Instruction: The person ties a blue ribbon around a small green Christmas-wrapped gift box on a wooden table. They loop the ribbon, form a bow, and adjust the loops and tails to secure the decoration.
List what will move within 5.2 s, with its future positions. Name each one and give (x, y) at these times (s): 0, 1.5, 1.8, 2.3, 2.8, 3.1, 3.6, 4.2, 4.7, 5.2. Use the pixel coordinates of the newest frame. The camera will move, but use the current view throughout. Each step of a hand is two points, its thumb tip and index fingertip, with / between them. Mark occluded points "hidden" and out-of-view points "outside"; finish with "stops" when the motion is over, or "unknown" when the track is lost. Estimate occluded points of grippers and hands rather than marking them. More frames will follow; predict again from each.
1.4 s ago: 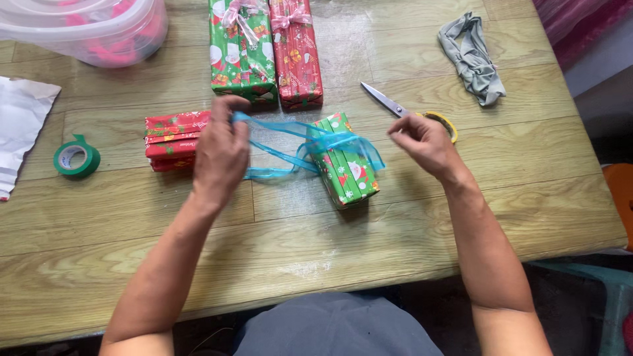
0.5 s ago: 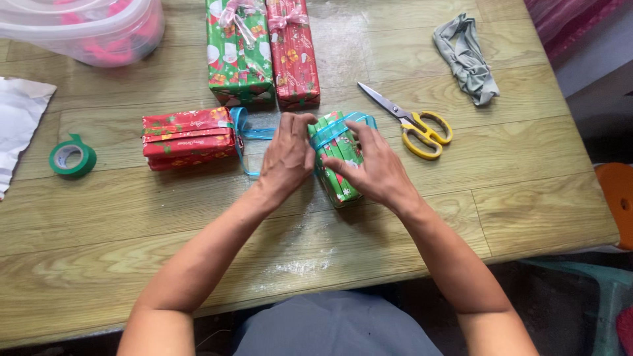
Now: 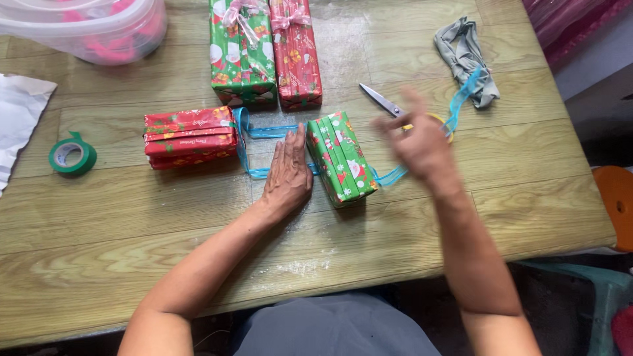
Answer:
sheer blue ribbon: (315, 170) (261, 162) (261, 162) (383, 174) (366, 170) (323, 172) (307, 172) (370, 171) (367, 171) (322, 175)
left hand: (305, 166)/(300, 126) (310, 162)/(284, 131) (305, 156)/(281, 129) (316, 188)/(296, 124) (363, 197)/(322, 146) (343, 221)/(341, 153) (346, 185)/(360, 163) (311, 180)/(307, 157) (307, 162)/(298, 160) (307, 161)/(301, 153)
right hand: (377, 121)/(412, 85) (359, 146)/(357, 149) (359, 136)/(369, 155) (377, 183)/(376, 158) (370, 175)/(374, 168) (371, 172)/(367, 156) (370, 173)/(369, 160) (398, 172)/(398, 168) (404, 181)/(391, 155) (385, 153)/(376, 148)

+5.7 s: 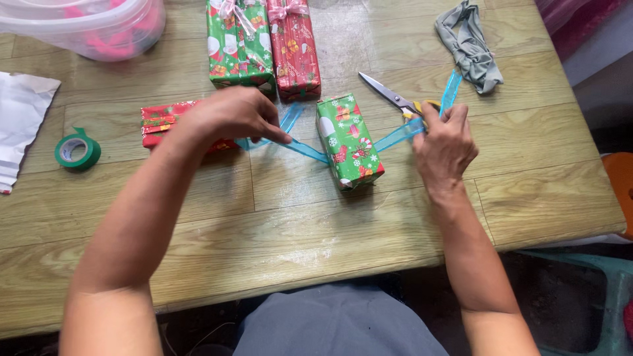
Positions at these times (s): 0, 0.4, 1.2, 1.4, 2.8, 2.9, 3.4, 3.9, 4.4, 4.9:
sheer blue ribbon: (325, 159) (325, 157) (310, 97) (319, 92) (396, 36) (398, 36) (381, 21) (378, 25) (362, 13) (367, 18)
left hand: (288, 142)/(267, 137) (221, 56)/(189, 57) outside outside outside outside outside outside outside outside
right hand: (414, 123)/(423, 106) (469, 55)/(472, 45) outside outside unknown

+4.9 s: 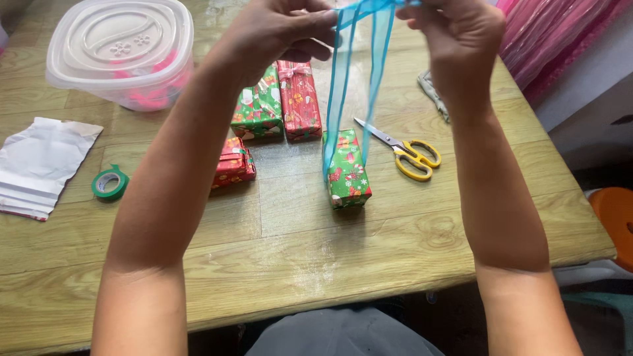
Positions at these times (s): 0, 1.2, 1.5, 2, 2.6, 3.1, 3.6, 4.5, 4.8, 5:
small green Christmas-wrapped gift box: (346, 169) (346, 169) (346, 169) (345, 164) (347, 164) (352, 164) (350, 164) (355, 183) (359, 188) (358, 193)
sheer blue ribbon: (356, 74) (342, 156) (340, 156) (341, 158) (346, 159) (350, 161) (352, 161) (355, 178) (359, 183) (357, 186)
left hand: (325, 15)/(329, 29) (166, 118)/(170, 126) (194, 119)/(183, 123) (323, 144)/(316, 137) (323, 156)/(315, 158) (339, 178)/(329, 173) (332, 150)/(322, 150) (328, 179)/(316, 182) (328, 185)/(316, 190) (329, 185)/(314, 190)
right hand: (415, 2)/outside (484, 127)/(483, 122) (462, 133)/(478, 121) (360, 158)/(365, 159) (368, 156)/(372, 160) (364, 145)/(374, 141) (373, 156)/(383, 156) (379, 178)/(397, 185) (386, 171)/(393, 180) (387, 172)/(402, 186)

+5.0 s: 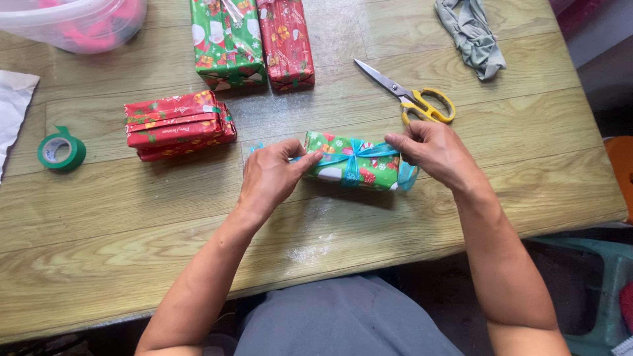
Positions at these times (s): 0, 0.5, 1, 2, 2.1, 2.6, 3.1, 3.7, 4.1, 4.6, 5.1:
small green Christmas-wrapped gift box: (353, 162) (351, 174) (351, 177) (344, 159) (349, 157) (331, 165) (327, 160) (346, 148) (341, 146) (336, 153) (326, 174)
sheer blue ribbon: (353, 156) (352, 166) (354, 171) (355, 168) (365, 154) (330, 163) (322, 159) (361, 144) (359, 143) (337, 152) (328, 171)
left hand: (320, 156)/(303, 161) (316, 160)/(297, 164) (307, 163)/(293, 173) (294, 171)/(291, 168) (297, 183)/(295, 172) (285, 196)/(297, 191) (298, 204)/(288, 194) (279, 114)/(283, 130) (277, 110)/(281, 126) (299, 164)/(301, 155) (315, 171)/(297, 157)
right hand: (389, 140)/(404, 155) (403, 169)/(409, 181) (406, 180)/(409, 183) (392, 163)/(384, 160) (392, 147)/(384, 141) (384, 150)/(375, 147) (374, 144)/(381, 139) (387, 137)/(374, 130) (385, 137)/(373, 132) (388, 146)/(379, 129) (383, 160)/(374, 149)

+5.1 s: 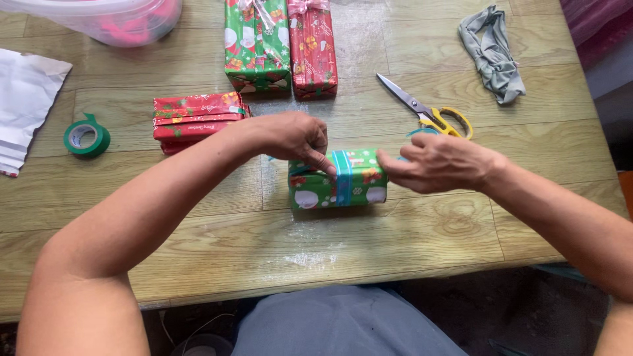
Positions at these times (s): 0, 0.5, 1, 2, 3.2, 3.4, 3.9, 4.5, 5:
small green Christmas-wrapped gift box: (337, 179) (336, 171) (334, 170) (335, 175) (332, 169) stops
sheer blue ribbon: (341, 176) (341, 168) (330, 162) (339, 170) (344, 135) (344, 134) (354, 136) stops
left hand: (329, 176)/(312, 161) (334, 161)/(311, 161) (346, 165)/(324, 147) (348, 178)/(330, 152) (338, 116)/(325, 92) (331, 155)/(322, 133) (344, 166)/(325, 161) (341, 153)/(333, 140) (341, 142)/(337, 133)
right hand: (396, 170)/(389, 159) (395, 170)/(396, 162) (392, 182)/(388, 169) (365, 127)/(361, 139) (348, 134)/(342, 140) (354, 128)/(346, 129) (364, 123)/(361, 116) (368, 118)/(366, 109) (368, 121)/(367, 111)

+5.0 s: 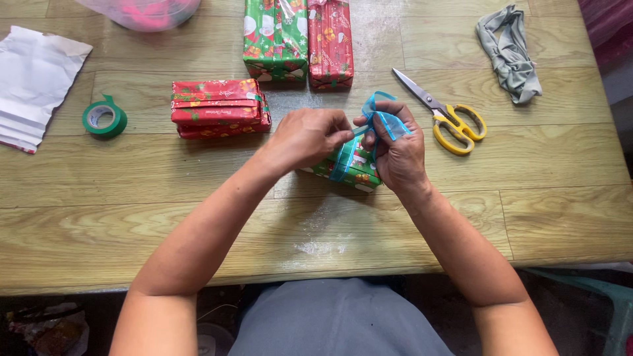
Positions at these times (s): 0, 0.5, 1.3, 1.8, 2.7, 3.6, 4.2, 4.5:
small green Christmas-wrapped gift box: (340, 159) (340, 161) (348, 160) (346, 161) (346, 153) (352, 151) stops
sheer blue ribbon: (364, 132) (346, 147) (355, 150) (360, 153) (360, 145) (364, 140) (369, 142) (369, 143)
left hand: (351, 136)/(347, 127) (346, 127)/(336, 130) (332, 129)/(324, 134) (331, 115)/(334, 120) (336, 149)/(346, 140) (349, 145)/(357, 132) (350, 147)/(354, 140) (353, 145)/(352, 142)
right hand: (379, 116)/(378, 106) (369, 144)/(359, 134) (392, 161)/(383, 157) (391, 167)/(381, 162) (394, 143)/(382, 137) (399, 128)/(402, 129) (404, 145)/(413, 146) (399, 158)/(401, 157)

